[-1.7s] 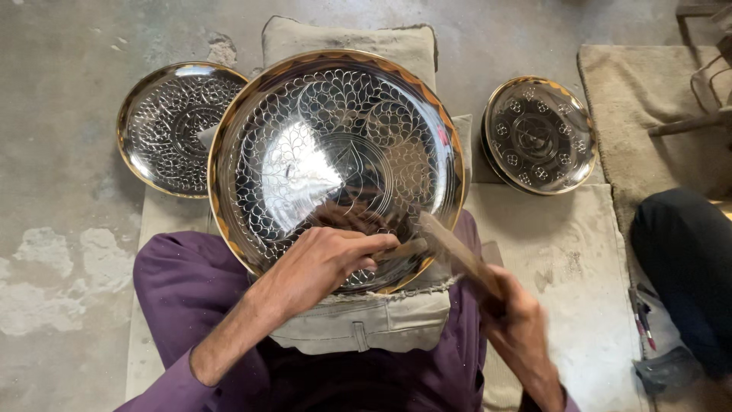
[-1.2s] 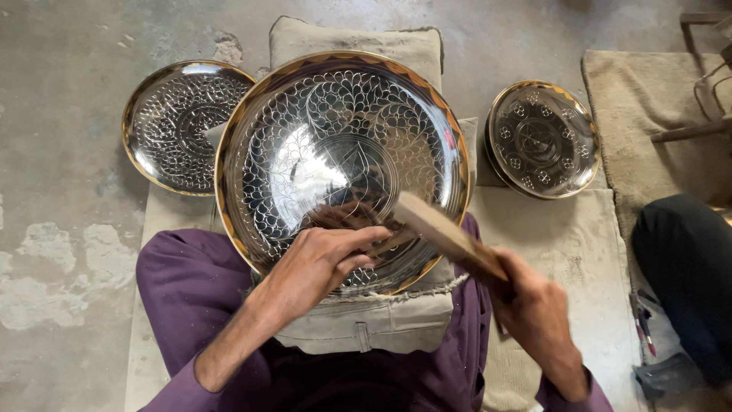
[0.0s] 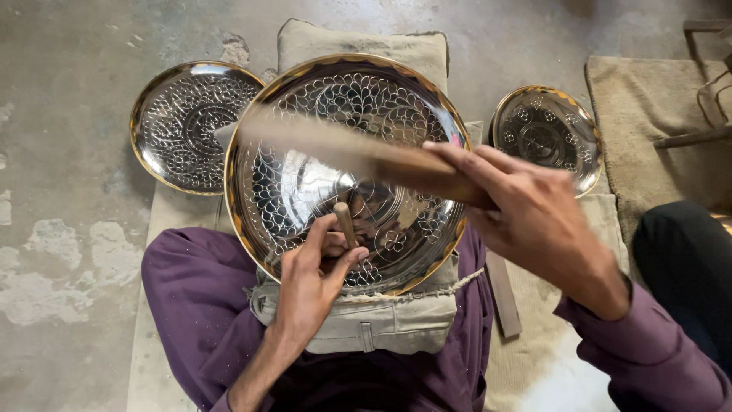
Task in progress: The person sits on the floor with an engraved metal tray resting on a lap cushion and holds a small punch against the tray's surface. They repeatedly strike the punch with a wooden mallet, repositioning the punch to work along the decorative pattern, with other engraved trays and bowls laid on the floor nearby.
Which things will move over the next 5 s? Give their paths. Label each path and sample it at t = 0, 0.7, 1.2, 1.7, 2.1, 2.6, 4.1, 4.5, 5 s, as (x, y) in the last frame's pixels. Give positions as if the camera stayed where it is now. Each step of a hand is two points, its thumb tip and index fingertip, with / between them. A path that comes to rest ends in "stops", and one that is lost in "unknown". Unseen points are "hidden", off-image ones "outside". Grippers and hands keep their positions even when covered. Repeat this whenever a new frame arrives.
wooden mallet stick: (375, 160) (407, 176) (378, 187) (418, 168) (441, 213) (491, 274) (486, 259) (460, 234) (452, 218)
small engraving punch: (345, 225) (357, 222) (359, 221) (368, 216) (392, 232) (407, 249) (407, 246) (396, 235) (388, 229)
left hand: (362, 254)/(348, 224) (364, 249)/(358, 214) (367, 244)/(356, 210) (370, 248)/(368, 208) (379, 254)/(393, 217) (384, 269)/(411, 240) (376, 255)/(405, 235) (373, 255)/(392, 222) (369, 254)/(381, 224)
right hand: (469, 194)/(439, 151) (484, 214)/(467, 162) (464, 202)/(437, 158) (485, 216)/(471, 159) (499, 257)/(495, 211) (489, 305)/(503, 280) (486, 299)/(501, 276) (496, 284)/(501, 246) (497, 265)/(494, 218)

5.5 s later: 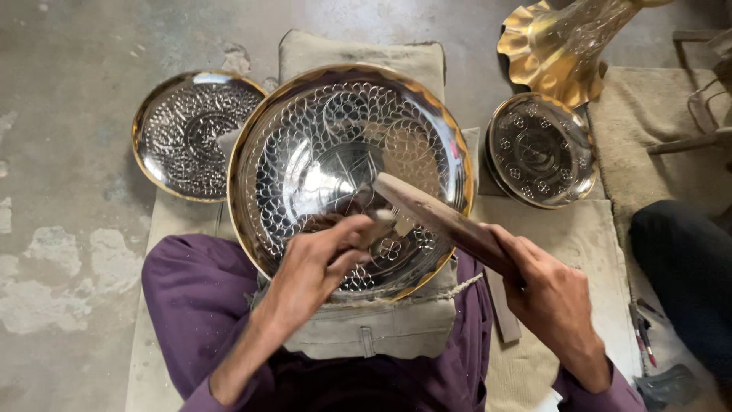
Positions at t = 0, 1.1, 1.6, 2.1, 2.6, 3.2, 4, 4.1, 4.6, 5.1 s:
wooden mallet stick: (448, 227) (405, 173) (432, 185) (467, 194) (457, 227) (483, 281) (459, 292) (495, 306) (519, 247) (472, 206)
small engraving punch: (376, 229) (366, 224) (376, 221) (385, 221) (395, 230) (407, 242) (410, 270) (414, 267) (388, 231) (382, 223)
left hand: (360, 248)/(373, 221) (367, 248)/(364, 212) (370, 246)/(374, 209) (376, 247)/(383, 212) (379, 255)/(395, 219) (382, 262)/(409, 231) (373, 257)/(409, 255) (377, 252)/(420, 251) (368, 255)/(384, 219) (365, 247)/(380, 214)
right hand: (503, 270)/(496, 228) (477, 223)/(460, 167) (490, 235)/(477, 180) (497, 253)/(491, 197) (488, 275)/(498, 226) (487, 322)/(502, 280) (469, 328)/(486, 300) (472, 326)/(488, 304) (482, 292)/(503, 257) (495, 256)/(506, 201)

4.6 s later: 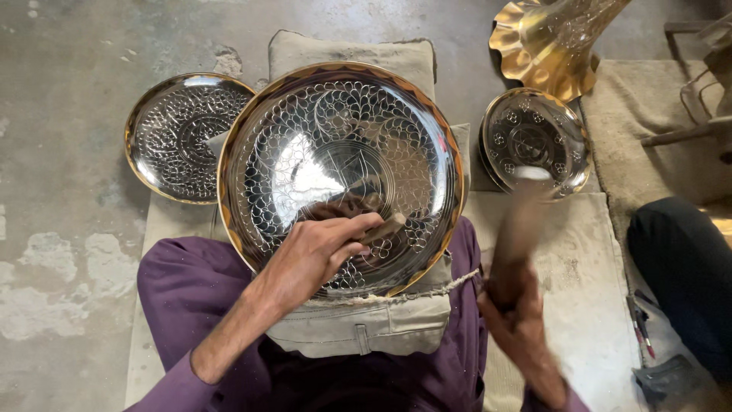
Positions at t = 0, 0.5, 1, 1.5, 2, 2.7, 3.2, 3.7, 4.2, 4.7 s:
wooden mallet stick: (515, 243) (467, 202) (433, 216) (473, 198) (420, 168) (414, 170) (441, 221) (466, 261) (485, 261) (496, 292)
small engraving punch: (383, 229) (377, 222) (372, 227) (354, 214) (349, 217) (358, 212) (387, 231) (401, 238) (408, 257) (411, 259)
left hand: (363, 254)/(379, 217) (360, 246)/(374, 213) (355, 251)/(368, 219) (356, 240)/(352, 203) (357, 239)/(347, 203) (358, 237)/(357, 201) (375, 253)/(391, 219) (375, 259)/(404, 232) (369, 255)/(407, 244) (370, 249)/(412, 244)
right hand: (479, 288)/(499, 252) (491, 252)/(500, 197) (493, 258)/(487, 207) (497, 254)/(505, 193) (487, 220)/(473, 162) (478, 221)/(465, 160) (488, 265)/(493, 218) (478, 298)/(496, 259) (475, 293)/(491, 273) (468, 295)/(489, 274)

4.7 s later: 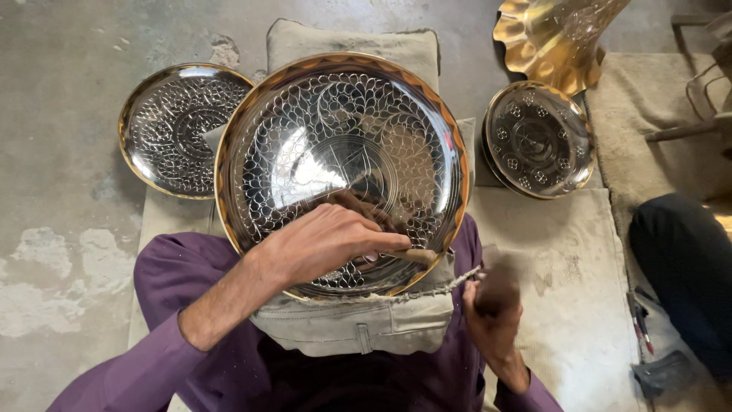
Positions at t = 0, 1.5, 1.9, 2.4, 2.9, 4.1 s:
wooden mallet stick: (496, 288) (426, 187) (435, 157) (426, 143) (456, 166) (526, 223)
small engraving punch: (412, 255) (368, 221) (364, 215) (361, 212) (355, 201) (404, 236)
left hand: (370, 246)/(413, 240) (357, 237)/(368, 209) (357, 239)/(360, 203) (360, 239)/(361, 204) (349, 225)/(355, 186) (349, 240)/(405, 219)
right hand: (468, 290)/(490, 270) (479, 231)/(471, 174) (469, 231)/(467, 168) (459, 211)/(454, 146) (482, 236)/(492, 178) (474, 277)/(490, 251)

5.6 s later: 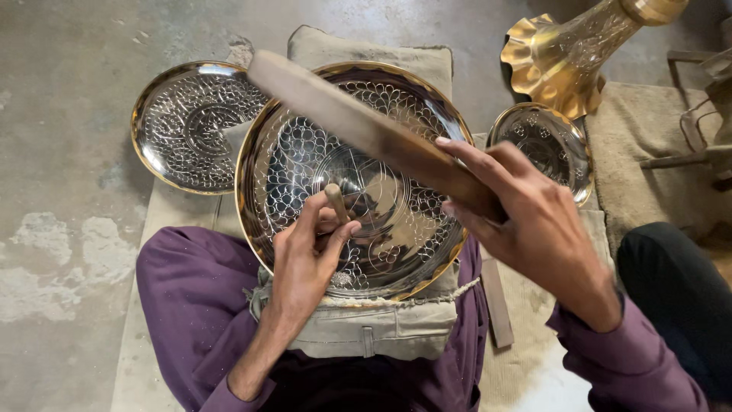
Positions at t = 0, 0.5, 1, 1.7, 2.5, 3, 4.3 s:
wooden mallet stick: (380, 137) (344, 155) (384, 134) (452, 162) (470, 191) (501, 242) (416, 185)
small engraving punch: (337, 205) (335, 203) (356, 199) (381, 215) (376, 207) (410, 244) (374, 212)
left hand: (353, 226)/(343, 199) (352, 226)/(341, 199) (358, 227)/(356, 194) (363, 236)/(377, 203) (363, 232)/(374, 193) (374, 247)/(411, 231) (359, 227)/(372, 203)
right hand: (458, 208)/(454, 140) (462, 180)/(419, 134) (475, 194)/(461, 149) (482, 242)/(489, 200) (483, 257)/(504, 217) (474, 286)/(495, 262) (492, 231)/(474, 175)

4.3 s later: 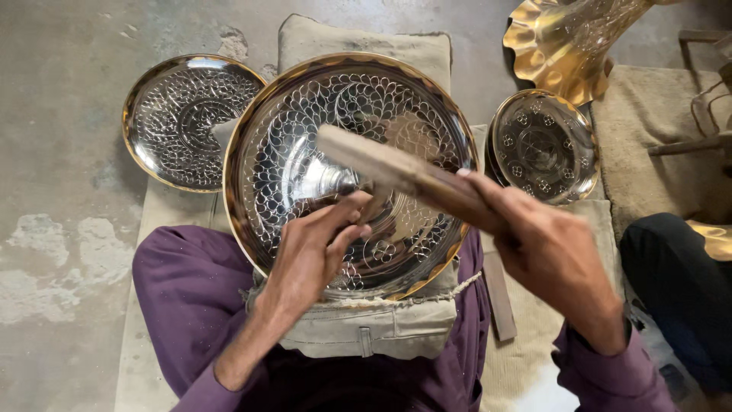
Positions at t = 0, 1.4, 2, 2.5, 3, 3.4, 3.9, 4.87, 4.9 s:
wooden mallet stick: (414, 180) (406, 124) (402, 151) (402, 175) (459, 198) (482, 249) (542, 274) (516, 147) (517, 144)
small engraving punch: (372, 207) (351, 197) (359, 204) (367, 207) (395, 219) (406, 233) (341, 324) hidden hidden
left hand: (357, 223)/(370, 199) (360, 225)/(351, 189) (362, 231)/(355, 192) (363, 228)/(366, 195) (376, 240)/(397, 206) (376, 250)/(404, 221) (370, 310)/(366, 281) (345, 379)/(349, 371) (351, 379)/(354, 372)
right hand: (493, 226)/(474, 169) (484, 193)/(475, 123) (483, 200)/(472, 135) (480, 211)/(461, 155) (495, 254)/(501, 204) (477, 290)/(495, 261) (499, 301)/(515, 282) (465, 204)/(491, 181) (466, 201)/(492, 178)

